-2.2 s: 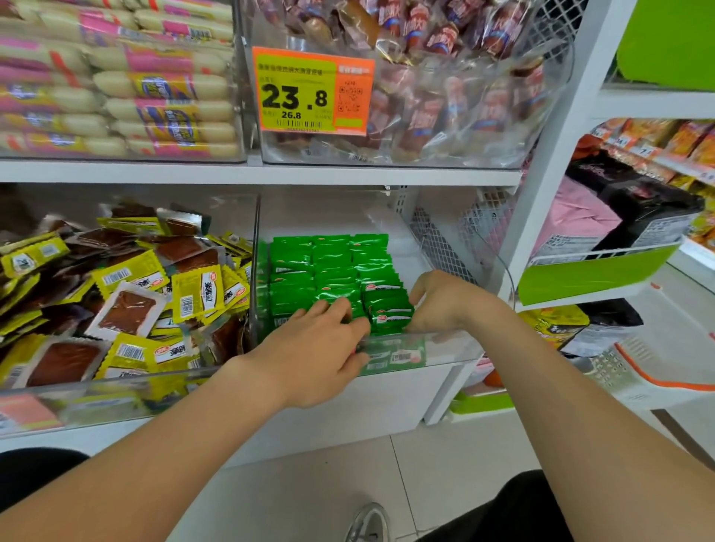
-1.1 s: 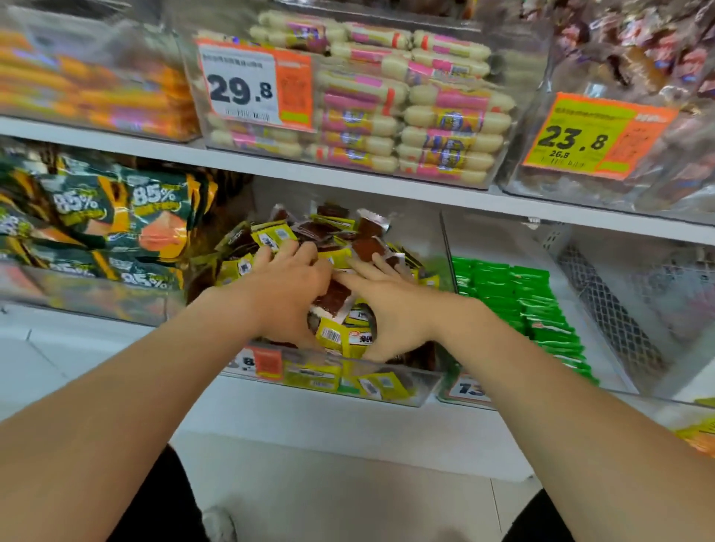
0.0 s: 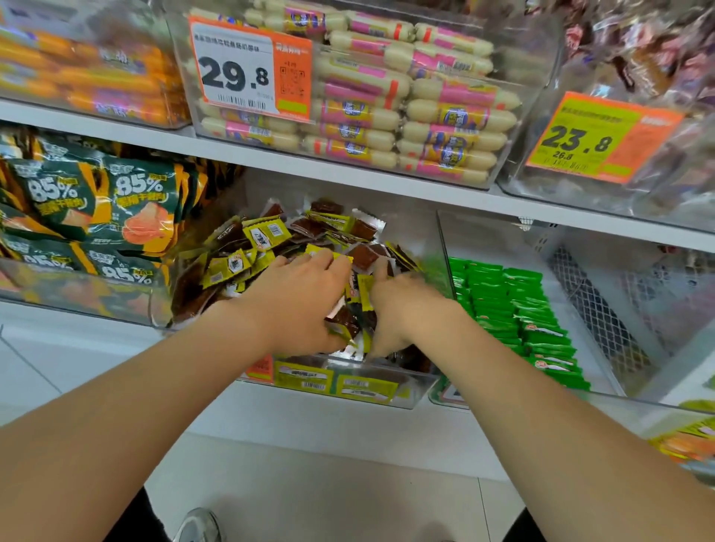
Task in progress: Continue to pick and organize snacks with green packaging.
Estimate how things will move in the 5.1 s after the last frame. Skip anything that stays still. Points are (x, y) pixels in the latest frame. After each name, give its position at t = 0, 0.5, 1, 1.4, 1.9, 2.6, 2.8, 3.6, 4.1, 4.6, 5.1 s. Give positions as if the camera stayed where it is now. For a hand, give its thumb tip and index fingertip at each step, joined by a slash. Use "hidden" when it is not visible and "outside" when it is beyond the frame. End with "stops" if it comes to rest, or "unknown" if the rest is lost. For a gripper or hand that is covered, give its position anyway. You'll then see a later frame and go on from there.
bunch of green snack packets: hidden hidden (366, 248) (382, 235) (391, 236) (382, 250) (364, 271) (392, 282) (374, 282) (387, 273) (416, 255)
yellow snack packet: hidden hidden hidden hidden hidden (315, 264) (311, 287) hidden hidden hidden hidden
left hand: (348, 342)/(343, 282) (352, 302)/(339, 227) (289, 240)/(274, 230) (337, 263)/(333, 272) (341, 276)/(321, 272) (303, 251)/(320, 254) (292, 261)/(317, 240) (350, 290)/(351, 266) (304, 301)/(329, 315) (354, 298)/(342, 275) (350, 258)/(326, 283)
right hand: (373, 358)/(386, 256) (358, 296)/(351, 254) (330, 263)/(356, 242) (355, 259)/(391, 245) (355, 247)/(356, 246) (360, 255)/(382, 272) (362, 269)/(368, 256) (393, 283)/(385, 253) (376, 286)/(363, 266) (399, 287)/(390, 252) (418, 252)/(413, 225)

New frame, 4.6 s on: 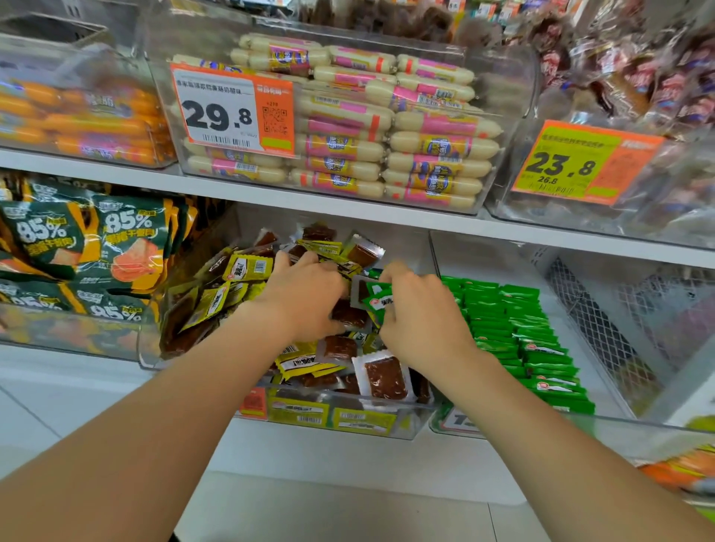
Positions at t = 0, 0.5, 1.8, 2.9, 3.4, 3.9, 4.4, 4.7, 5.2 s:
bunch of green snack packets: (380, 300) (408, 282) (363, 318) (390, 296) (416, 271) (430, 285) (392, 286) (383, 292) (384, 279)
left hand: (348, 326)/(336, 301) (342, 286)/(319, 313) (327, 302)/(323, 294) (346, 300)/(339, 281) (361, 284)/(379, 270) (360, 307)/(387, 296) (374, 321)/(380, 252) (361, 289)/(377, 277) (330, 266)/(337, 247)
right hand: (393, 314)/(382, 278) (409, 279)/(404, 252) (372, 326)/(361, 310) (394, 302)/(378, 282) (413, 258)/(419, 245) (429, 274)/(411, 269) (399, 278)/(391, 255) (390, 281)/(387, 239) (412, 272)/(410, 254)

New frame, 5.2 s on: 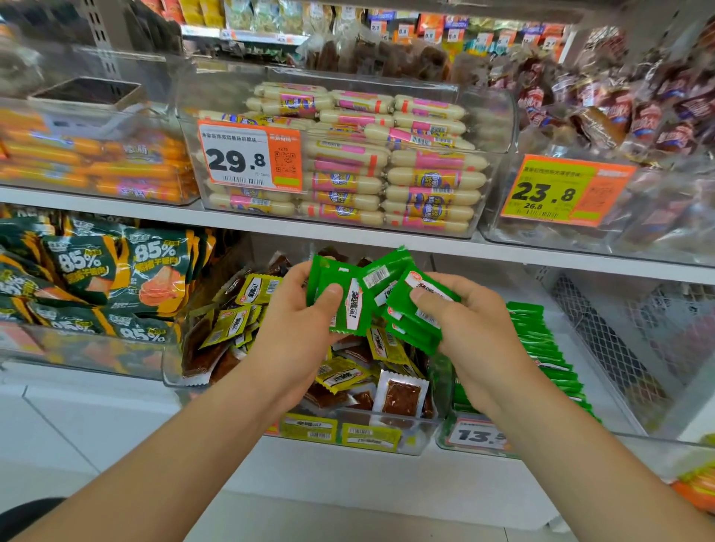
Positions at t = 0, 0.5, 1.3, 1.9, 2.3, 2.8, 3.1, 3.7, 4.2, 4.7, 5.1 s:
bunch of green snack packets: (385, 300) (377, 301) (366, 297) (370, 294) (355, 296) (516, 314) (584, 338) (547, 324) (552, 321) (562, 334) (562, 334)
left hand: (335, 288)/(342, 271) (340, 294)/(354, 271) (350, 314)/(364, 267) (354, 332)/(360, 271) (333, 267)/(349, 267) (495, 301)/(493, 277) (564, 386)/(543, 390) (538, 388)/(532, 364) (541, 384)/(530, 365) (486, 352)/(480, 351) (329, 326)/(295, 284)
right hand: (412, 292)/(409, 276) (398, 298)/(415, 265) (384, 297)/(365, 307) (384, 298)/(378, 276) (350, 336)/(365, 264) (512, 327)/(521, 295) (593, 362)/(610, 336) (561, 349)/(561, 317) (574, 341)/(567, 315) (505, 320)/(487, 316) (380, 319)/(375, 313)

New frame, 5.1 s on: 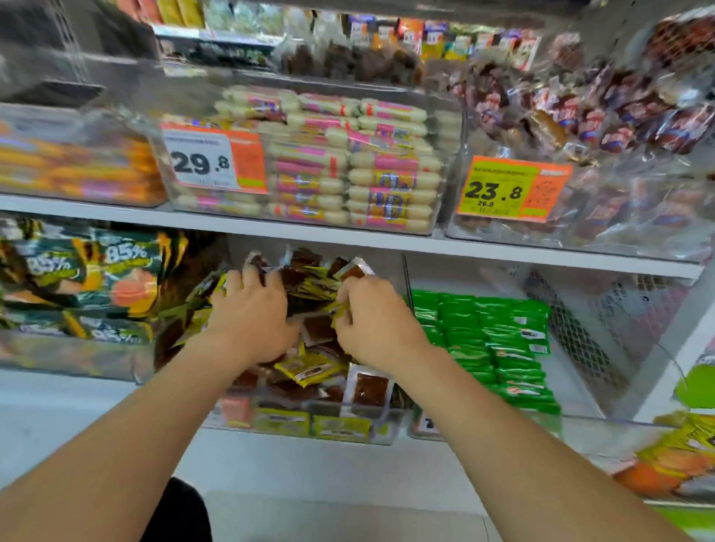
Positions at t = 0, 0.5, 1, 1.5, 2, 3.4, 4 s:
bunch of green snack packets: hidden hidden hidden hidden (319, 321) (364, 293) (365, 335)
left hand: (299, 322)/(267, 283) (294, 327)/(250, 252) (261, 308)/(277, 268) (276, 314)/(282, 277) (279, 301)/(262, 252) (264, 317)/(277, 311) (325, 338)/(326, 304)
right hand: (347, 314)/(343, 309) (301, 319)/(270, 251) (297, 331)/(284, 276) (295, 331)/(297, 307) (329, 338)/(326, 287) (352, 296)/(354, 285) (378, 334)/(379, 322)

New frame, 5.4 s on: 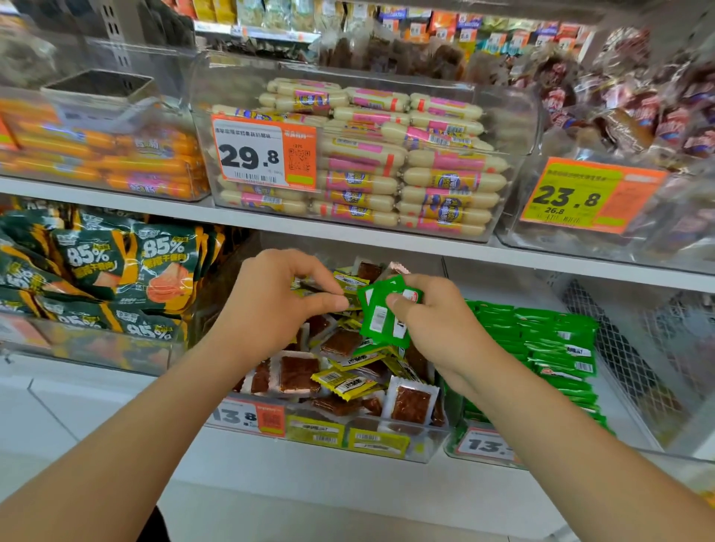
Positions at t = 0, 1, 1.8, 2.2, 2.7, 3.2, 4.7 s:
bunch of green snack packets: (387, 311) (368, 297) (310, 306) (339, 305) (296, 282) (287, 282) (286, 291)
left hand: (347, 300)/(339, 295) (344, 288)/(364, 286) (307, 297)/(305, 278) (331, 274)/(339, 270) (297, 274)/(285, 269) (291, 284)/(281, 274) (285, 276)/(283, 270)
right hand: (389, 294)/(395, 274) (368, 288)/(376, 269) (360, 368)/(377, 331) (343, 307)/(344, 304) (384, 297)/(381, 282) (372, 297)/(378, 276) (338, 306)/(336, 288)

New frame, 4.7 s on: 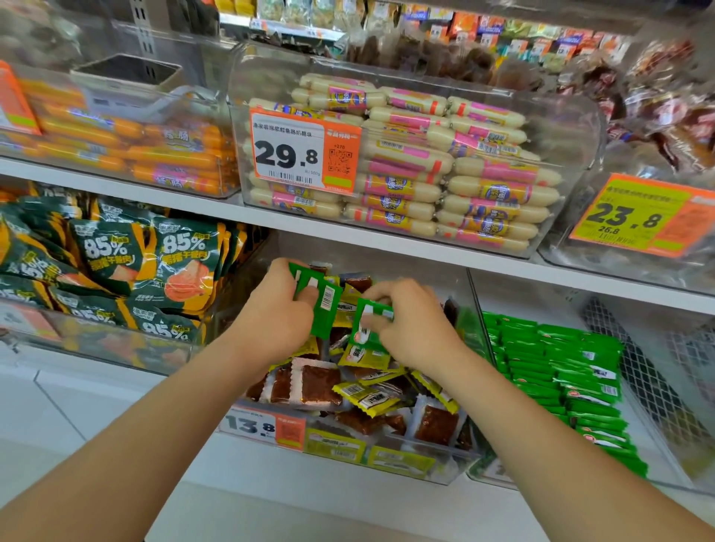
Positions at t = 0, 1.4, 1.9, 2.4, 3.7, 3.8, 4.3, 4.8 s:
bunch of green snack packets: (317, 300) (549, 325) (585, 338) (629, 384) (609, 385) stops
left hand: (311, 281)/(307, 274) (545, 301)/(579, 293) (591, 298)/(581, 322) (621, 416)/(591, 377) (594, 387)/(588, 392) (554, 359)/(540, 374) (338, 295)/(350, 286) (350, 300)/(356, 265)
right hand: (361, 314)/(360, 295) (546, 352)/(588, 273) (601, 380)/(593, 336) (672, 405)/(658, 376) (606, 358)/(583, 337) (576, 354)/(550, 347) (416, 318)/(413, 302) (391, 301)/(405, 296)

